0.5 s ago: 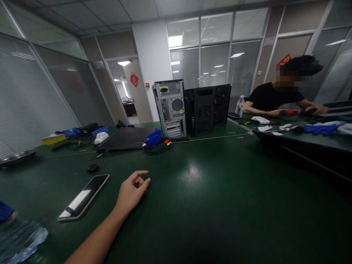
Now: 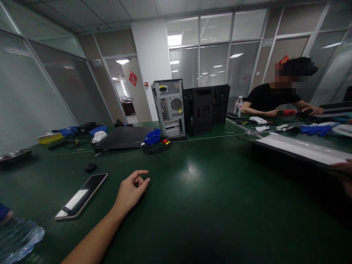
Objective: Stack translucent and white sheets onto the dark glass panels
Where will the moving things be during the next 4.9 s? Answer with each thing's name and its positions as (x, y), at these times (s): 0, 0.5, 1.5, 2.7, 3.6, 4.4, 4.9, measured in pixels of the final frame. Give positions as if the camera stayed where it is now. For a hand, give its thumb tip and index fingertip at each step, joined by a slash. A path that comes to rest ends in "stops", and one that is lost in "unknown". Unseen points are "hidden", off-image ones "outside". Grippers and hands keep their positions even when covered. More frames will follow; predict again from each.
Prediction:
dark glass panel: hidden (227, 184) (184, 176) (171, 199) stops
opaque white sheet: hidden (300, 160) (303, 160) (293, 159) (196, 173) (182, 179) (185, 173)
left hand: (150, 179)/(148, 173) (146, 171)/(152, 171) (139, 180)/(137, 166) stops

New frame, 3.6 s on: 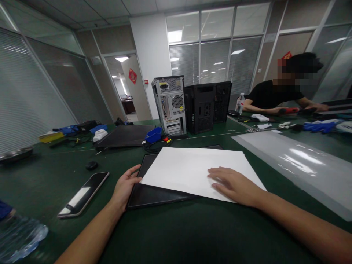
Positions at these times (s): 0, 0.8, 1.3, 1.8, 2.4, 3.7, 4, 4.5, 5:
opaque white sheet: (199, 171) (185, 177) (187, 171) (189, 171) (187, 174) stops
glossy translucent sheet: (300, 163) (300, 163) (300, 163) (300, 163) (308, 163) (197, 173) (190, 173) stops
right hand: (216, 183)/(210, 174) (223, 173)/(220, 161) (222, 172)/(222, 161) (223, 169)/(221, 161) (263, 157)/(272, 157) (221, 200)/(205, 184) (227, 192)/(214, 176) (226, 194)/(212, 177) (228, 174)/(220, 163)

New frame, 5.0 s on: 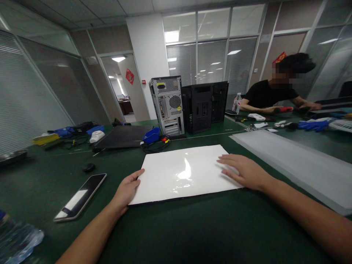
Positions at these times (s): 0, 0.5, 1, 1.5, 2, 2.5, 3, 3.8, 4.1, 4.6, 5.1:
matte translucent sheet: (296, 161) (299, 161) (295, 163) (287, 164) (211, 161) (195, 172) (187, 173) stops
glossy translucent sheet: hidden hidden hidden (304, 159) (304, 159) (304, 159) (304, 159) (304, 159) (298, 162) (294, 164) (296, 164)
right hand: (226, 173)/(218, 162) (258, 156)/(266, 157) (246, 156)/(248, 151) (248, 157)/(248, 153) (227, 173)/(215, 166) (219, 195)/(204, 182) (226, 188)/(214, 171) (230, 171)/(223, 160) (251, 157)/(263, 155) (251, 157)/(255, 151) (250, 158)/(253, 152)

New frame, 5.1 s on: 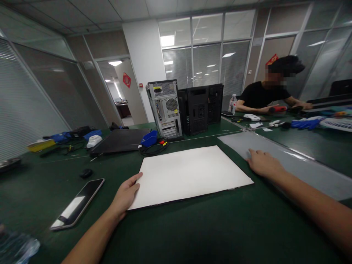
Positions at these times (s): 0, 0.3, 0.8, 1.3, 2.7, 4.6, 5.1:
glossy translucent sheet: (286, 163) (278, 162) (204, 170) (189, 174) (179, 175) hidden hidden
left hand: (141, 186)/(143, 174) (141, 186)/(142, 174) (141, 186)/(143, 174) (141, 184)/(142, 174) (140, 182)/(138, 173) (134, 174)/(142, 170) (135, 174)/(142, 170)
right hand: (246, 158)/(249, 151) (248, 155)/(248, 146) (219, 189)/(206, 176) (215, 191)/(203, 178) (214, 198)/(204, 175) unknown

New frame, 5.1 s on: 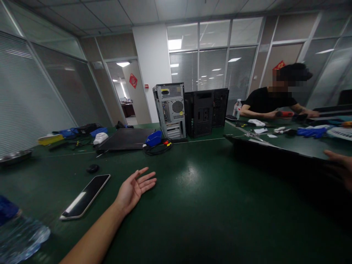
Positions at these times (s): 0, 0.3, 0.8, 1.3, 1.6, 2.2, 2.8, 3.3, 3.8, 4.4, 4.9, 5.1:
dark glass panel: hidden hidden (194, 178) (183, 193) stops
glossy translucent sheet: hidden (294, 161) (294, 161) (291, 163) (296, 163) (255, 167) (211, 176) (194, 174) (186, 170) stops
left hand: (142, 171)/(148, 168) (150, 174)/(160, 175) (149, 181)/(149, 170) (144, 176)/(142, 169) (144, 178)/(143, 170) (144, 178)/(142, 170) (144, 178)/(142, 170) (144, 178)/(142, 170) (146, 183)/(142, 169) (144, 182)/(141, 170) stops

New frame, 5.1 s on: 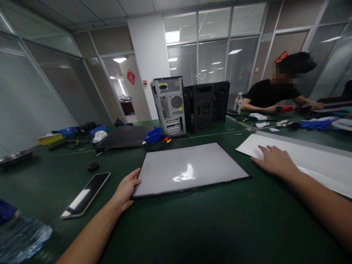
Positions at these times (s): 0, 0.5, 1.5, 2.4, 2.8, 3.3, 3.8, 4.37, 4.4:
matte translucent sheet: (299, 159) (291, 159) (222, 164) (188, 168) (185, 168) stops
right hand: (250, 156)/(258, 148) (251, 157)/(252, 155) (235, 163)/(237, 159) (227, 175)/(221, 168) (224, 180)/(216, 170) (233, 166)/(229, 157) (251, 157)/(262, 157) (248, 155)/(250, 156) (246, 155)/(247, 156)

